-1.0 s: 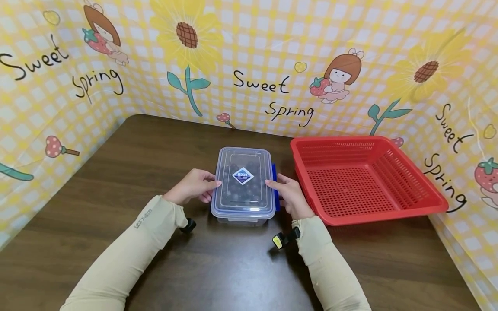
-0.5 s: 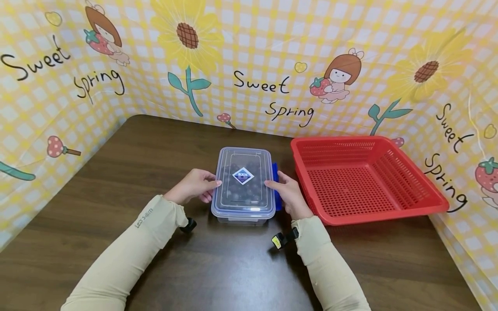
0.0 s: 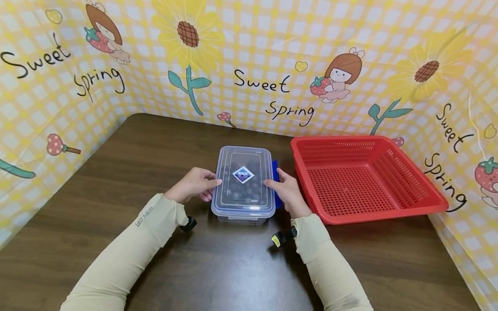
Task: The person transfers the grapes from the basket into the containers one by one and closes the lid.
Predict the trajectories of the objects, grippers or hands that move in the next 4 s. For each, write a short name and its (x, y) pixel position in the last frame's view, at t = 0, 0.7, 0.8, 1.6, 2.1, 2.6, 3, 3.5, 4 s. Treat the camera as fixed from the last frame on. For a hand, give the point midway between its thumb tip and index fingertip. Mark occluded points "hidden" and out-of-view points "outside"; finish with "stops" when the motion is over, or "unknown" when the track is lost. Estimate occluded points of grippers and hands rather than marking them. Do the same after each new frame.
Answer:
left hand: (212, 183) (212, 182) (213, 182) (212, 182) (211, 179) (211, 174) (210, 172) (211, 169) (214, 169)

